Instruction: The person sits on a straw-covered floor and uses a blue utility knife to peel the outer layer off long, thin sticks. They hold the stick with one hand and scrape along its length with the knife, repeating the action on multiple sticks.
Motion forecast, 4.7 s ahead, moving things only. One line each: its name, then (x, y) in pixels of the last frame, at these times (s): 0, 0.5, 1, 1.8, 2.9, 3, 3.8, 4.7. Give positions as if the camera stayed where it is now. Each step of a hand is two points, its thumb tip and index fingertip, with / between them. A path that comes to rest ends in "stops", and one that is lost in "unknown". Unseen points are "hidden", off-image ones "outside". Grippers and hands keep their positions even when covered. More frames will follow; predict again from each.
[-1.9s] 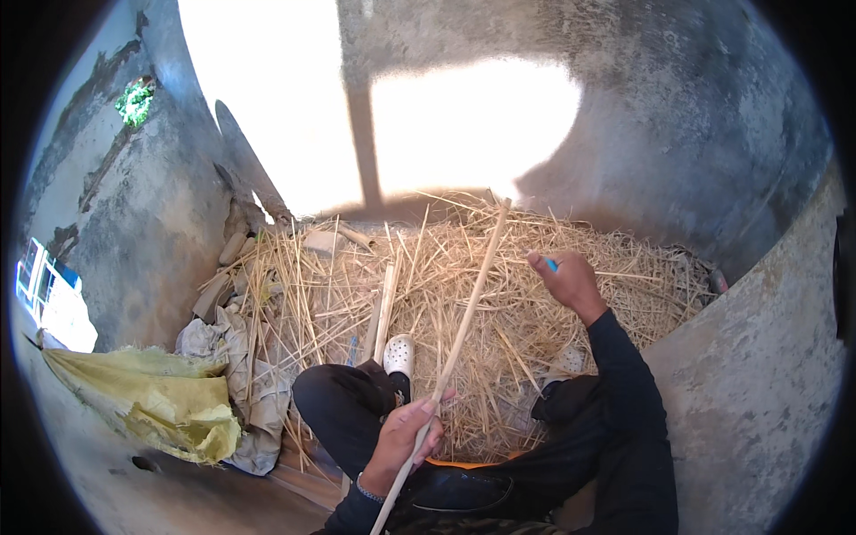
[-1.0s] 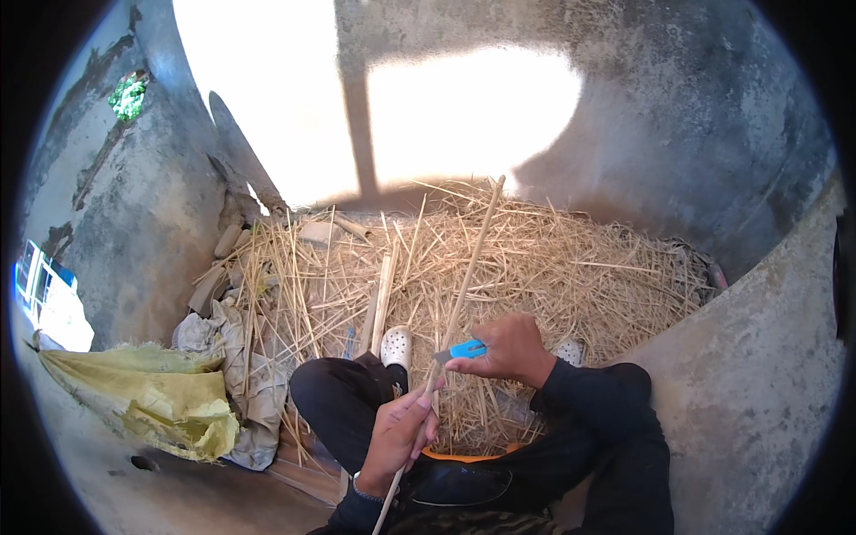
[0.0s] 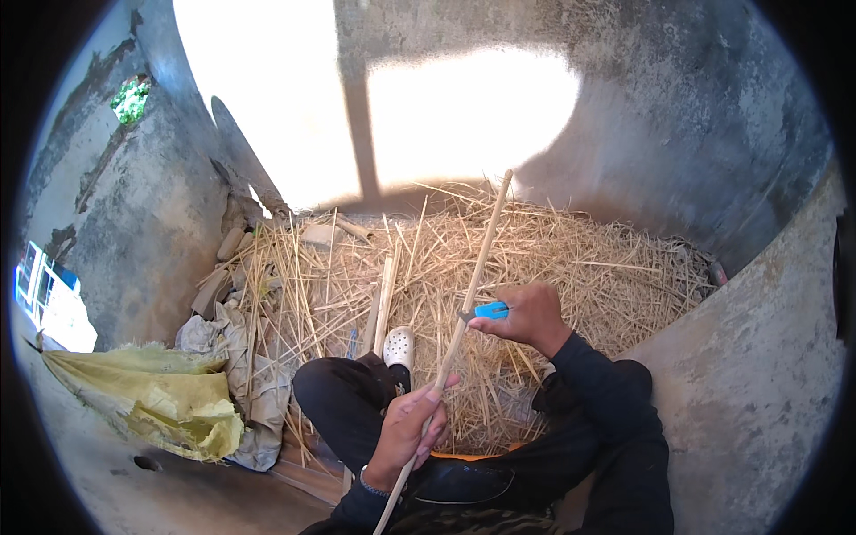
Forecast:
long thin bamboo stick: (452, 350) (495, 370) (457, 344) (451, 339) (483, 341) (483, 341) (457, 339) (472, 346)
blue utility knife: (490, 312) (579, 226) (479, 355) (480, 343) (542, 245) (545, 242) (526, 278) (520, 277)
left hand: (433, 392)/(456, 381) (463, 416)/(485, 408) (432, 389)/(458, 394) (431, 386)/(450, 399) (456, 407)/(469, 421) (457, 406)/(470, 421) (441, 389)/(454, 403) (450, 402)/(465, 414)
right hand: (472, 323)/(513, 315) (558, 216)/(580, 248) (461, 378)/(500, 355) (460, 366)/(508, 345) (524, 247)/(555, 260) (526, 245)/(557, 257) (503, 277)/(539, 295) (495, 292)/(528, 300)

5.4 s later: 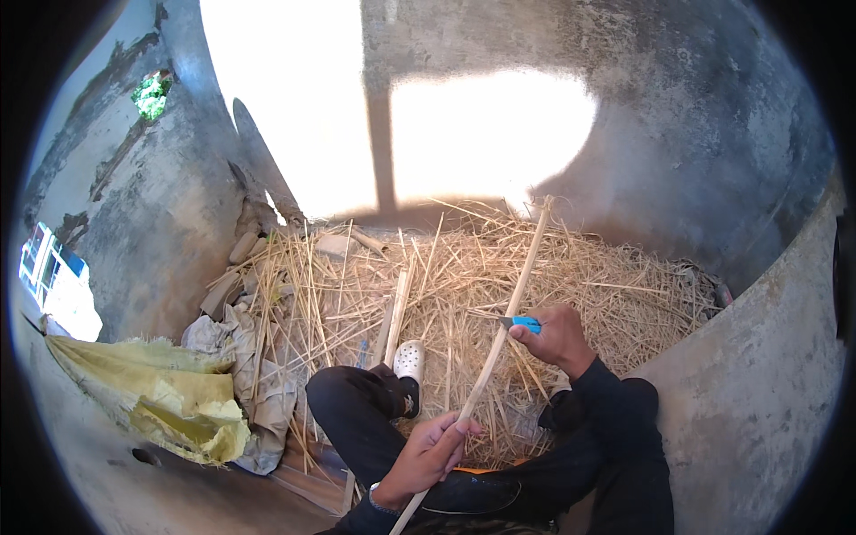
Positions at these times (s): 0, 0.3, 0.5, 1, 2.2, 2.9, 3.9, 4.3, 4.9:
long thin bamboo stick: (491, 361) (512, 364) (497, 360) (513, 365) (482, 359) (490, 356) (526, 358) (481, 342) (484, 344)
blue utility knife: (524, 324) (569, 274) (538, 302) (594, 261) (507, 347) (523, 319) (599, 244) (492, 372) (498, 368)
left hand: (465, 422)/(480, 433) (477, 431)/(490, 444) (468, 429)/(481, 439) (476, 434)/(489, 444) (461, 416)/(479, 416) (466, 420)/(483, 421) (486, 425)/(502, 426) (453, 391)/(478, 387) (455, 396)/(481, 393)
right hand: (515, 318)/(541, 326) (553, 275)/(572, 298) (524, 305)/(547, 316) (572, 254)/(589, 281) (492, 352)/(521, 347) (514, 311)/(537, 321) (579, 234)/(595, 264) (483, 377)/(520, 359) (485, 368)/(525, 354)

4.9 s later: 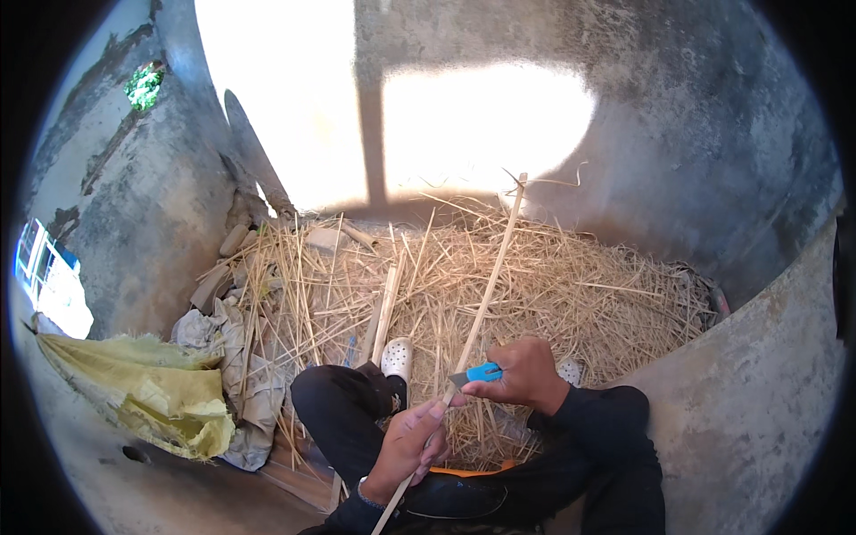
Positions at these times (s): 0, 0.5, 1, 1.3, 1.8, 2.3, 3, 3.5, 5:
long thin bamboo stick: (467, 350) (482, 355) (495, 354) (517, 359) (477, 353) (467, 345) (498, 361) (476, 362) (464, 365)
blue utility knife: (481, 374) (525, 298) (552, 266) (586, 234) (547, 285) (490, 349) (560, 264) (525, 299) (501, 349)
left hand: (435, 404)/(463, 401) (447, 416)/(472, 410) (457, 422)/(480, 417) (474, 431)/(494, 429) (458, 404)/(474, 394) (442, 409)/(459, 398) (462, 426)/(477, 413) (452, 420)/(467, 403) (446, 419)/(459, 404)
right hand: (468, 374)/(510, 360) (500, 313)/(536, 320) (530, 272)/(552, 288) (571, 233)/(591, 255) (546, 267)/(565, 299) (473, 362)/(511, 348) (528, 280)/(553, 297) (499, 316)/(531, 321) (488, 354)/(525, 347)

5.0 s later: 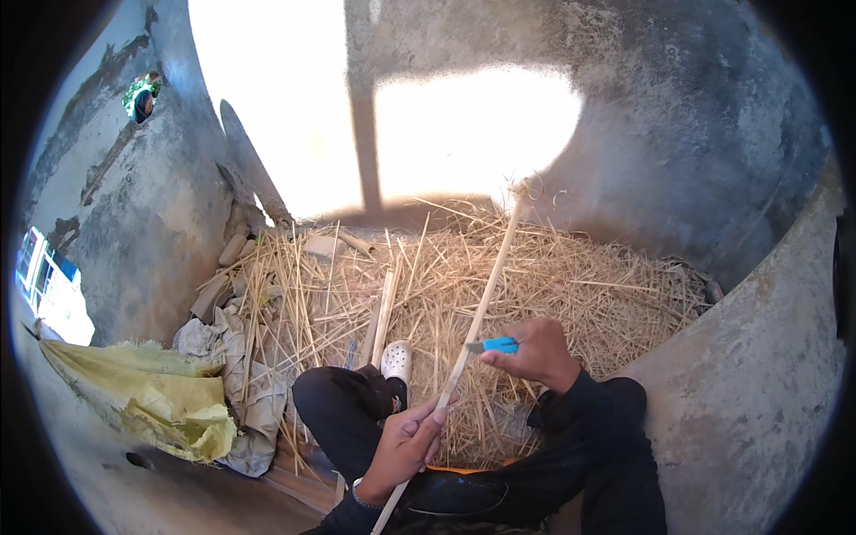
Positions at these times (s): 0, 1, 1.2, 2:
blue utility knife: (498, 345) (524, 299) (483, 373) (498, 335)
right hand: (485, 349)/(522, 343) (495, 323)/(529, 327) (468, 382)/(509, 367) (479, 348)/(521, 340)

